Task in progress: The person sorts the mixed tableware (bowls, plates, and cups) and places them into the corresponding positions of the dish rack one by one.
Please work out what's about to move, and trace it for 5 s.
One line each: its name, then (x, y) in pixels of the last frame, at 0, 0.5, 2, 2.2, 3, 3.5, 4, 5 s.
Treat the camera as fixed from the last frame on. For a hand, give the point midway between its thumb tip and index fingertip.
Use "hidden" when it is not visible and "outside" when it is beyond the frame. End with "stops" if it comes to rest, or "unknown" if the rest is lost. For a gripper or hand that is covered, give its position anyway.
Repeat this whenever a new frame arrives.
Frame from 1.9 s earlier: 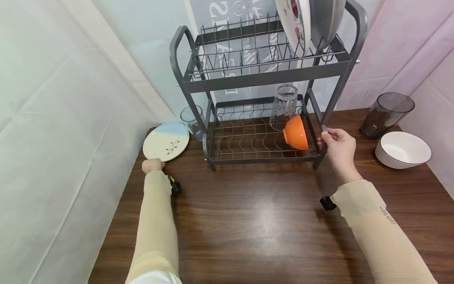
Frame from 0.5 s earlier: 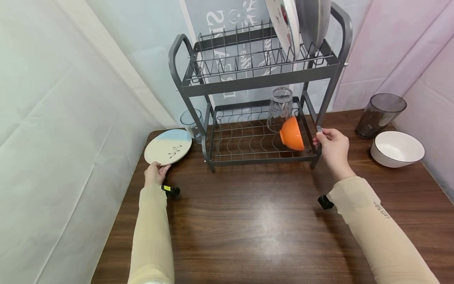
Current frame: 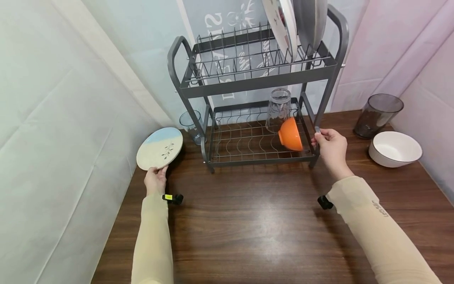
cream and blue plate with leaf sprig: (160, 149) (153, 149) (183, 152) (189, 152) (234, 151) (248, 148) (257, 145) (267, 124)
left hand: (156, 166) (148, 170) (165, 179) (170, 178) (211, 174) (226, 170) (208, 152) (204, 135)
right hand: (322, 131) (322, 131) (322, 131) (324, 131) (267, 168) (276, 168) (286, 165) (300, 144)

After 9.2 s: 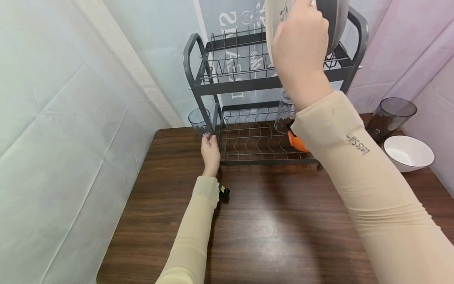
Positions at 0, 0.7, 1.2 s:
right hand: outside (293, 3) (288, 7)

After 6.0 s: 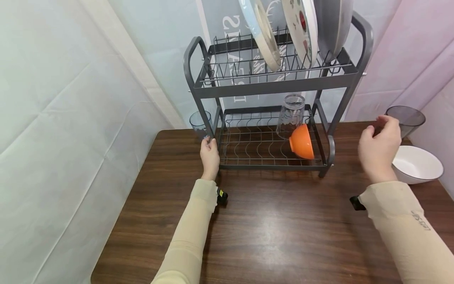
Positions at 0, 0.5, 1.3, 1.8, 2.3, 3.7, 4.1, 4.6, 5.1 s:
tall smoky gray glass: (403, 124) (403, 124) (403, 124) (391, 126) (386, 126) (384, 110) (388, 105) (386, 116) (372, 144)
right hand: (385, 119) (413, 125) (420, 125) (414, 124) (409, 119) (406, 108) (408, 106) (404, 116) (361, 137)

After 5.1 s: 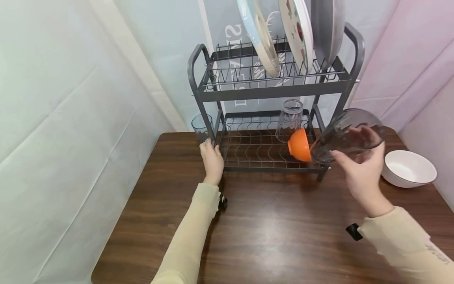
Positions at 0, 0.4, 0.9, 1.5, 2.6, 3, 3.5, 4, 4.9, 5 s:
tall smoky gray glass: (346, 138) (297, 156) (276, 166) (255, 158) (280, 149) (280, 149) (265, 125) (261, 125) stops
left hand: (217, 141) (263, 158) (276, 173) (261, 163) (214, 140) (213, 135) stops
right hand: (353, 139) (304, 160) (283, 168) (285, 172) (304, 157) (299, 152) (277, 114) (265, 110) (261, 104) (260, 103)

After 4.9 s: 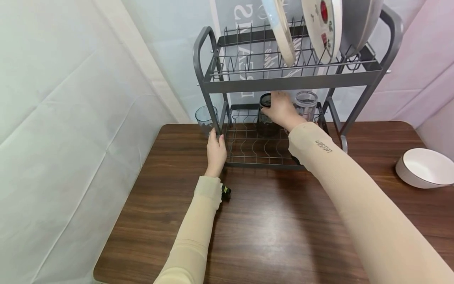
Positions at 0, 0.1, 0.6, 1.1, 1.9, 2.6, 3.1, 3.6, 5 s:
left hand: (222, 130) (222, 129) (222, 130) (222, 130) (222, 130) (222, 131) (233, 139) (227, 138) (222, 140)
right hand: (272, 96) (271, 95) (272, 95) (300, 107) (358, 109) (355, 113) (353, 114) (357, 119) outside

